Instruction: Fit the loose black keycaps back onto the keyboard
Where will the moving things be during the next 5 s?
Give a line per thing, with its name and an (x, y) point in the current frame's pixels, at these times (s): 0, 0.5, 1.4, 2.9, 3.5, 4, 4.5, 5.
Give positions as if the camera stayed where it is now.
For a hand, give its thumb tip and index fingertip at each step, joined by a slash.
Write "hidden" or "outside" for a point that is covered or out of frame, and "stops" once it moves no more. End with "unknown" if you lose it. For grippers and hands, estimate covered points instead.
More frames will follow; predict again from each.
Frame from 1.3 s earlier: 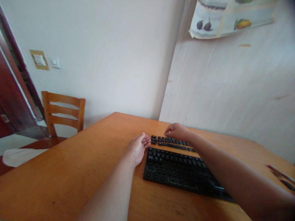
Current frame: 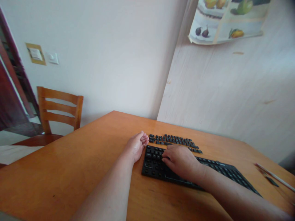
small black keycap: (166, 135) (166, 135) (166, 135) (166, 135) (167, 134) (167, 133) (167, 144) (169, 158)
right hand: (164, 159)/(166, 161) (164, 158)/(168, 163) (168, 157)/(172, 164) (168, 135)/(167, 134) (166, 136)/(167, 136) (167, 135)/(167, 136) (168, 145)/(167, 146) (170, 160)/(169, 161)

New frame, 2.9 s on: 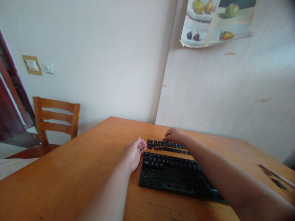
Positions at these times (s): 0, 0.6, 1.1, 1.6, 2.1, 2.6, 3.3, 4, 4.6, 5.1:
small black keycap: (165, 139) (165, 139) (166, 138) (164, 152) (167, 167) (166, 167) (166, 168) (166, 168) hidden hidden
right hand: (167, 139)/(166, 139) (165, 140)/(166, 140) (166, 140)/(167, 140) (166, 151)/(166, 152) (169, 167)/(169, 168) (168, 167)/(169, 169) (168, 167)/(171, 172) (167, 168)/(170, 170) (172, 176)/(169, 173) (173, 177)/(169, 174)

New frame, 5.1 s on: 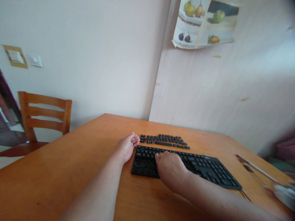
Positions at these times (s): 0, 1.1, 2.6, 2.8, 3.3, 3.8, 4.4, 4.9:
left hand: (134, 134)/(136, 136) (136, 134)/(138, 136) (148, 143)/(144, 136) (148, 148)/(145, 138) (147, 151)/(143, 136) (147, 151)/(142, 137) (153, 136)/(147, 131) (155, 131)/(154, 130)
right hand: (162, 166)/(159, 164) (221, 144)/(215, 147) (207, 149)/(205, 151) stops

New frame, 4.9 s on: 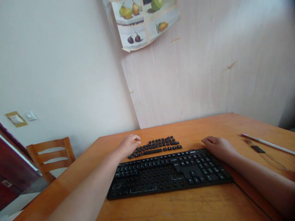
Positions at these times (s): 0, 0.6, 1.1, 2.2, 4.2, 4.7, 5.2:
small black keycap: (150, 142) (150, 142) (150, 141) (145, 143) (140, 172) stops
left hand: (140, 142)/(141, 142) (148, 142)/(149, 141) (149, 142)/(150, 142) (144, 145)/(144, 144) (140, 172)/(142, 174) (139, 173)/(143, 172) (139, 173)/(142, 176)

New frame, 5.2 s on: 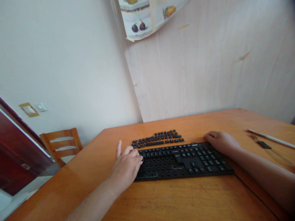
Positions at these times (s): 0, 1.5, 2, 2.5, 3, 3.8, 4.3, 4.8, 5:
left hand: (141, 161)/(143, 164) (134, 165)/(143, 163) (134, 165)/(142, 162) (132, 161)/(140, 157) (137, 142)/(139, 142) (153, 134)/(153, 133) stops

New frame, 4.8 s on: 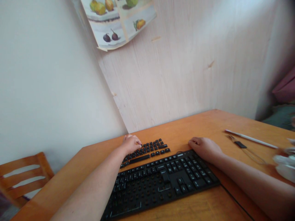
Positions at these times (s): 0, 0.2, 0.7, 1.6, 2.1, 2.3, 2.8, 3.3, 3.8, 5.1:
small black keycap: (141, 145) (141, 145) (140, 144) (124, 187) (126, 187) stops
left hand: (141, 147)/(141, 146) (141, 147)/(141, 146) (139, 145)/(139, 146) (124, 187)/(125, 186) (125, 187)/(127, 187) (125, 187)/(129, 187) (127, 187)/(131, 187) (127, 188)/(132, 186) stops

